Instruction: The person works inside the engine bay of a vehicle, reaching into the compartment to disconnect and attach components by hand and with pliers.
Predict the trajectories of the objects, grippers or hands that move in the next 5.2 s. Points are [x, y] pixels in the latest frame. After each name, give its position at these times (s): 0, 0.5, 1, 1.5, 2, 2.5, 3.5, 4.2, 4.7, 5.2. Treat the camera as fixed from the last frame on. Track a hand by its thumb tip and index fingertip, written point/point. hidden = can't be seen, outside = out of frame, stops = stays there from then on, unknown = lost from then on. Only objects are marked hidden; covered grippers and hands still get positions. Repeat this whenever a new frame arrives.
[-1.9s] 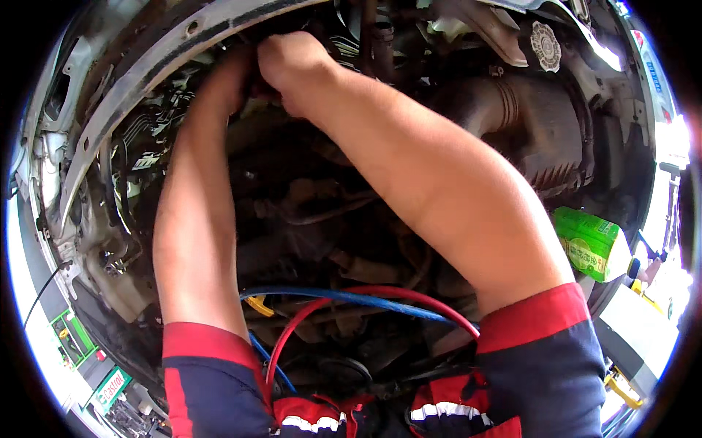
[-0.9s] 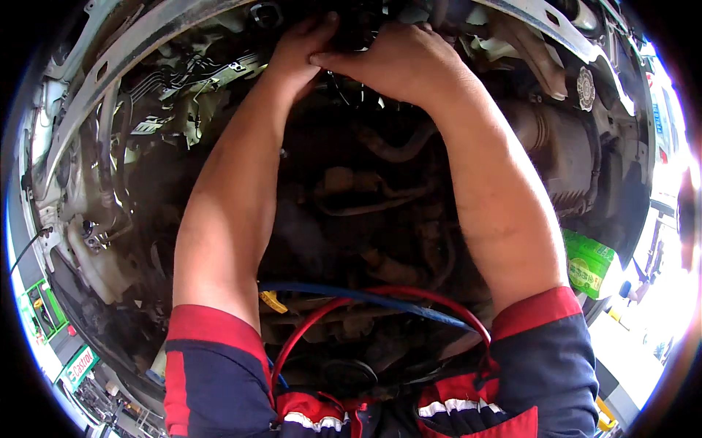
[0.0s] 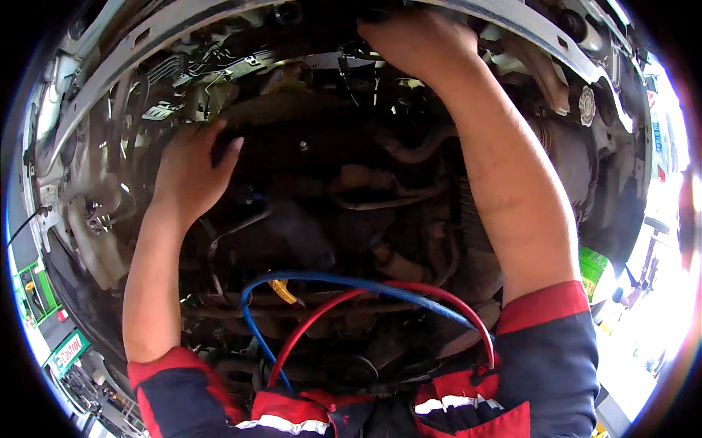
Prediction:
left hand: [232, 139]/[218, 121] [231, 135]/[218, 135] [238, 130]/[226, 129] stops
right hand: [363, 8]/outside outside outside outside [302, 20]/[320, 9] outside [265, 44]/[264, 27] [295, 5]/outside [284, 33]/[277, 13] outside

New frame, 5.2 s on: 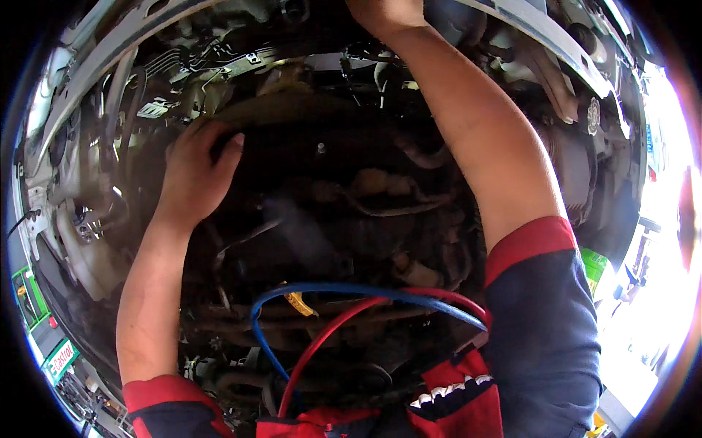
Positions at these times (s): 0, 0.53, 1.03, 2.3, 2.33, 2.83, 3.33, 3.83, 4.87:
left hand: [236, 138]/[228, 129] [240, 139]/[230, 130] [236, 140]/[227, 128] [306, 57]/[306, 41] [301, 58]/[300, 42] [308, 59]/[310, 47] [314, 40]/[317, 33] [342, 6]/[348, 2] outside
right hand: outside [295, 57]/[296, 42] [323, 4]/outside [343, 69]/[340, 51] [344, 74]/[343, 60] [413, 92]/[408, 79] [429, 21]/outside outside outside

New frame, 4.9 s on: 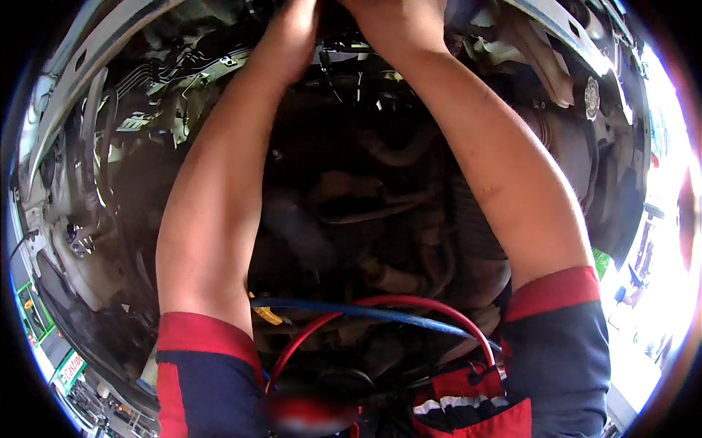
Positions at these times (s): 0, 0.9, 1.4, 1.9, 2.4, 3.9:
left hand: outside [258, 10]/outside [239, 10]/[261, 4] outside outside outside
right hand: outside outside [259, 10]/outside outside outside [314, 10]/outside

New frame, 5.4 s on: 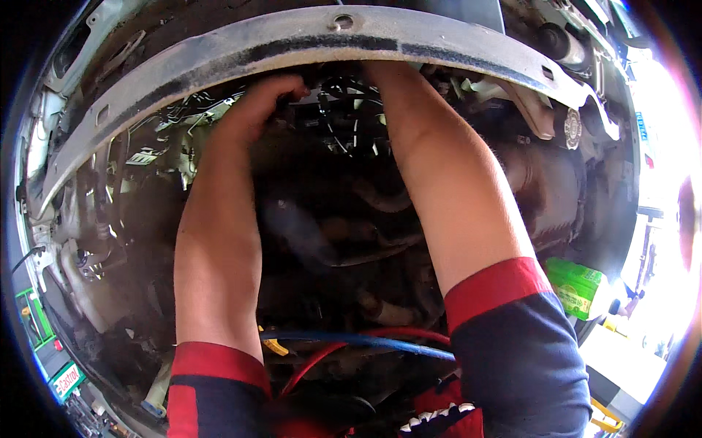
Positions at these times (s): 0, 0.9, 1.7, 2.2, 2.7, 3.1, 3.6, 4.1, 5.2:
left hand: [303, 82]/[305, 91] [322, 65]/[316, 74] [340, 91]/[327, 85] [324, 107]/[319, 108] [325, 103]/[317, 101] [299, 81]/[288, 67] [277, 91]/[274, 80] [273, 95]/[258, 90] [277, 66]/[260, 59]
right hand: [345, 34]/[346, 20] [334, 57]/[330, 43] [327, 65]/[331, 53] [333, 61]/[334, 51] [334, 56]/[339, 48] [321, 55]/[325, 46] [284, 79]/[292, 66] [283, 75]/[290, 68] [278, 89]/[273, 90]

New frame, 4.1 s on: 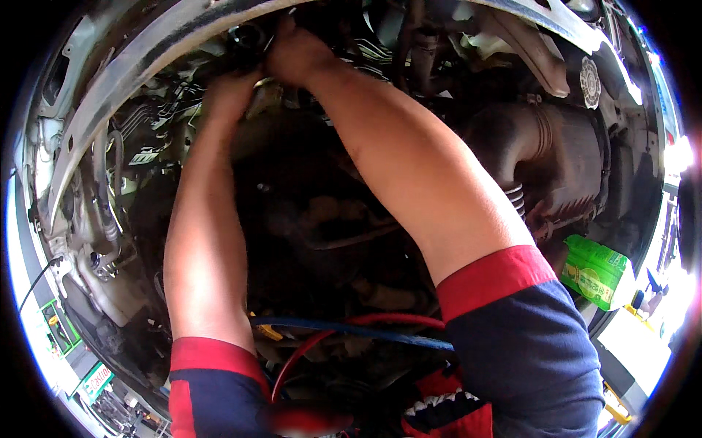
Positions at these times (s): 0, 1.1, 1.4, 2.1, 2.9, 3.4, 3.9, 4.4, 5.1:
black-handled screwdriver with yellow band: hidden [257, 53] hidden hidden [246, 56] [221, 59] [233, 55] [230, 47] [225, 42]
left hand: [262, 76]/[249, 74] [257, 47]/[241, 44] [282, 30]/[264, 28] [280, 57]/[289, 70] [264, 35]/[271, 46] [222, 66]/[208, 66] [233, 59]/[216, 66] [227, 53]/[212, 59] [219, 46]/[203, 55]
right hand: [269, 55]/[278, 47] [271, 70]/[266, 71] [267, 52]/[269, 48] [282, 60]/[280, 49] [286, 66]/[288, 60] [265, 64]/[270, 47] [259, 63]/[266, 59] [256, 52]/[264, 52] [257, 50]/[272, 49]

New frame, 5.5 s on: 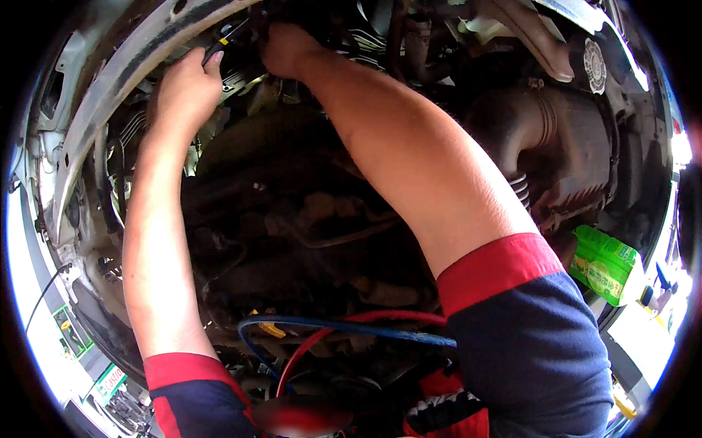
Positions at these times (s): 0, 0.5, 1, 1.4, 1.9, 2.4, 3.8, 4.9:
black-handled screwdriver with yellow band: [219, 45] [238, 47] [243, 58] [248, 67] [254, 79] hidden hidden [275, 52]
left hand: [216, 53]/[201, 64] [242, 50]/[231, 42] [265, 42]/[259, 37] [264, 50]/[269, 62] [265, 61]/[273, 66] [278, 54]/[287, 56] [278, 60]/[285, 69] [289, 63]/[283, 66]
right hand: [259, 48]/[266, 48] [245, 65]/[249, 68] [257, 52]/[258, 50] [262, 46]/[253, 49] [281, 24]/[270, 34] [266, 45]/[266, 46] [271, 37]/[273, 37] unknown

